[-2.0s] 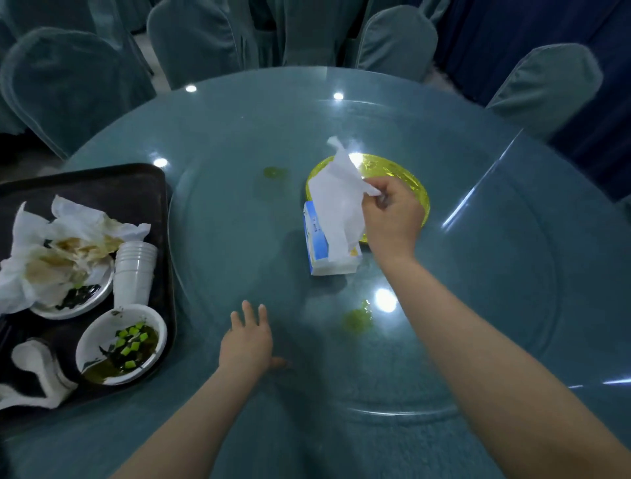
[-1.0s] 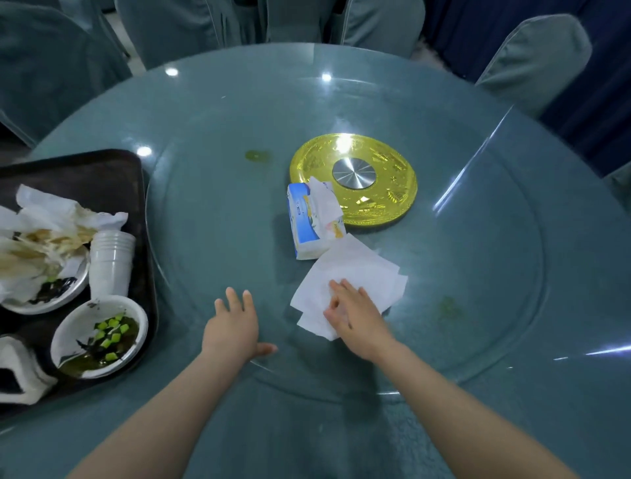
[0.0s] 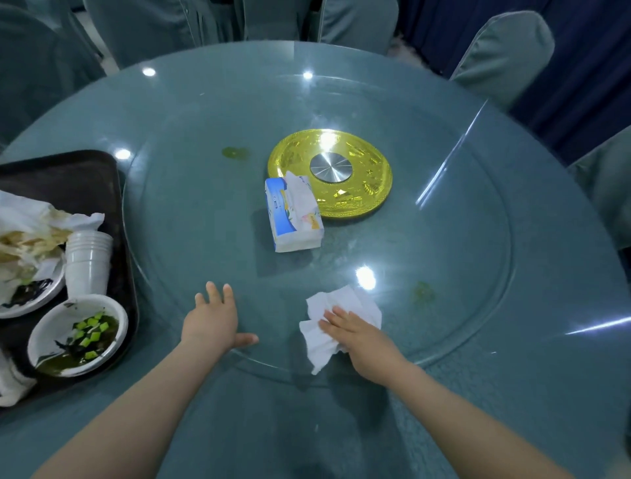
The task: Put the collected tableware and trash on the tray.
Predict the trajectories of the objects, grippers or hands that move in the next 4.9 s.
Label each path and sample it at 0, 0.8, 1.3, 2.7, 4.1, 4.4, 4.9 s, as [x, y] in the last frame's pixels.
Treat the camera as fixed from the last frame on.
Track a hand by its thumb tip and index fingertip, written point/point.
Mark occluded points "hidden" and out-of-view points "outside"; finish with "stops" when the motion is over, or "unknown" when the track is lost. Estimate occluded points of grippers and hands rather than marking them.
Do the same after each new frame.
white paper tissue: [338, 322] [317, 303] [448, 300] [261, 316] [390, 325] [379, 313] [456, 289]
left hand: [258, 335]/[224, 279] [256, 333]/[225, 280] [259, 334]/[226, 280] [208, 325]/[199, 292] [242, 375]/[254, 355] [220, 349]/[232, 329] [281, 273]/[233, 234]
right hand: [349, 338]/[321, 313] [336, 326]/[306, 297] [431, 300]/[432, 276] [258, 338]/[242, 299] [369, 329]/[362, 306] [359, 308]/[356, 292] [433, 291]/[432, 269]

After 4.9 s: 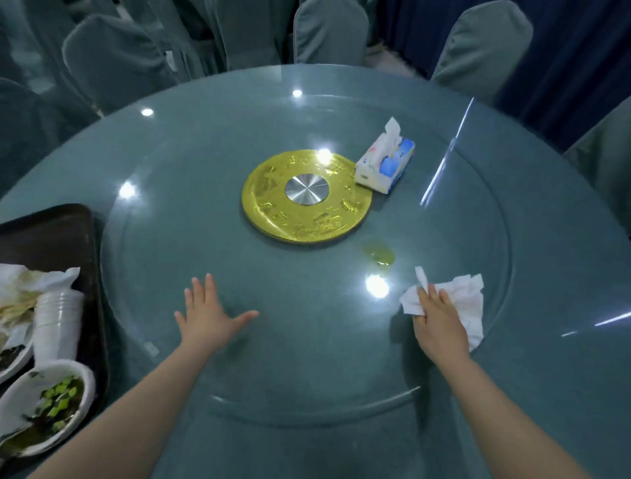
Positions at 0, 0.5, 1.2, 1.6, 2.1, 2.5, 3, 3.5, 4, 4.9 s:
white paper tissue: [449, 306] [442, 296] [415, 259] [379, 281] [394, 240] [333, 267] [316, 291] [296, 306] [352, 239] [286, 337]
left hand: [257, 310]/[204, 275] [294, 311]/[237, 279] [321, 353]/[269, 292] [293, 354]/[251, 286] [258, 353]/[230, 278] [249, 350]/[222, 275] [242, 347]/[217, 271] [240, 346]/[217, 272] [253, 350]/[230, 278] [224, 378]/[200, 334]
right hand: [424, 311]/[421, 285] [411, 293]/[412, 275] [404, 255]/[402, 248] [366, 297]/[346, 278] [372, 245]/[368, 229] [302, 280]/[300, 267] [310, 301]/[313, 282] [282, 307]/[278, 295] [355, 240]/[355, 232] [306, 350]/[291, 343]

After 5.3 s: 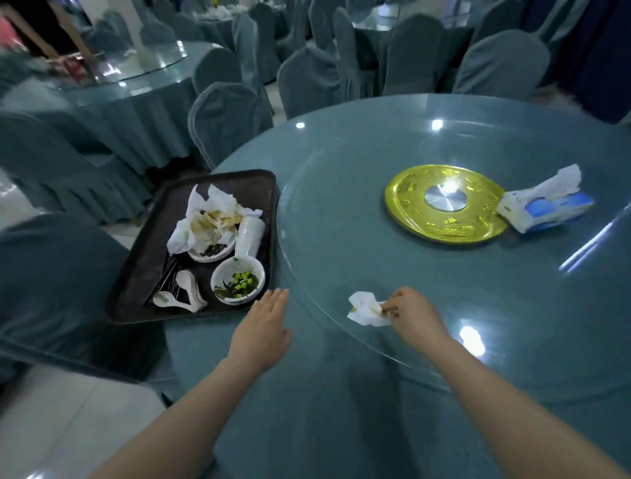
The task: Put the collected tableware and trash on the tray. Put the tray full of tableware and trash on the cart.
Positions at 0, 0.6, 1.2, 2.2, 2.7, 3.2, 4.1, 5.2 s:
white paper tissue: [369, 309] [255, 274] [202, 258] [209, 260] stops
left hand: [287, 323]/[284, 283] [165, 309]/[160, 274] [99, 289]/[85, 259] outside unknown
right hand: [394, 313]/[383, 310] [258, 283]/[247, 274] [182, 254]/[183, 243] [26, 416]/outside outside unknown

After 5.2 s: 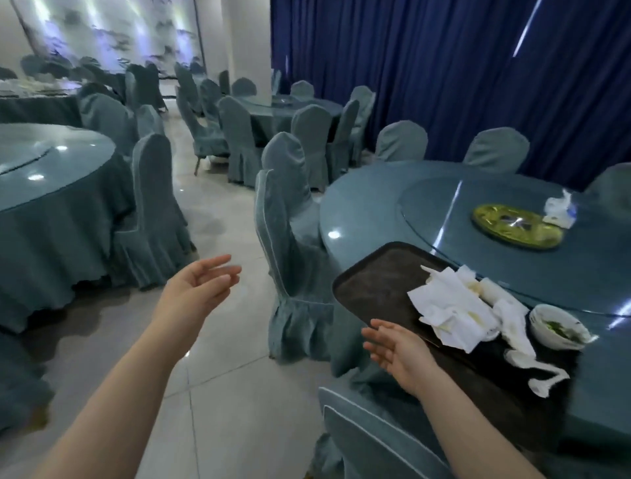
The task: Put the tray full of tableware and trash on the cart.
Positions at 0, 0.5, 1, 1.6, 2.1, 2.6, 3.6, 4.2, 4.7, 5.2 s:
dark serving tray with tableware and trash: [458, 331] [458, 331] [458, 331] [411, 316] [397, 327] [408, 323] outside hidden hidden hidden
left hand: [227, 278]/[231, 257] [340, 236]/[347, 229] [400, 246]/[408, 247] [412, 256]/[428, 256] [412, 269]/[425, 271] [412, 251]/[438, 252] outside unknown
right hand: [380, 330]/[372, 324] [409, 346]/[417, 351] [425, 357]/[434, 356] [397, 343]/[424, 366] [382, 365]/[404, 387] [403, 379]/[437, 396] unknown

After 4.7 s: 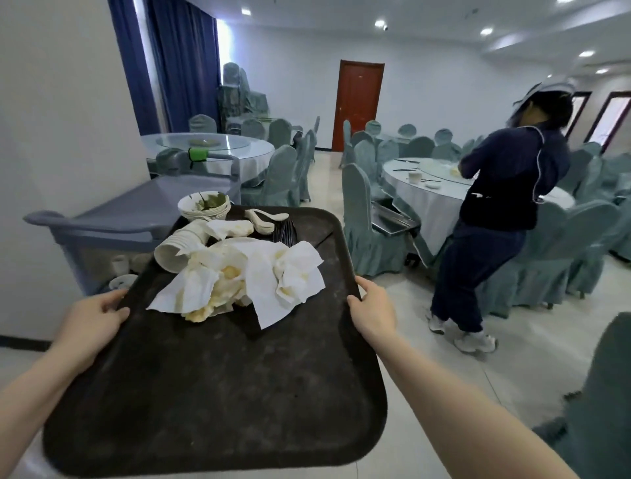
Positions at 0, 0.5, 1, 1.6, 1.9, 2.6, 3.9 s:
dark serving tray with tableware and trash: [229, 331] [243, 235] [220, 205] [194, 205] [189, 203] [201, 203] [184, 183]
left hand: [127, 312]/[128, 291] [179, 219]/[178, 209] [170, 199]/[165, 193] [148, 205]/[138, 199] [145, 205]/[143, 203] [184, 206]/[171, 207] [176, 201]/[169, 202]
right hand: [350, 294]/[351, 275] [308, 219]/[312, 210] [267, 191]/[265, 188] [235, 191]/[235, 187] [230, 189]/[230, 188] [231, 191]/[226, 189] [195, 208]/[199, 205]

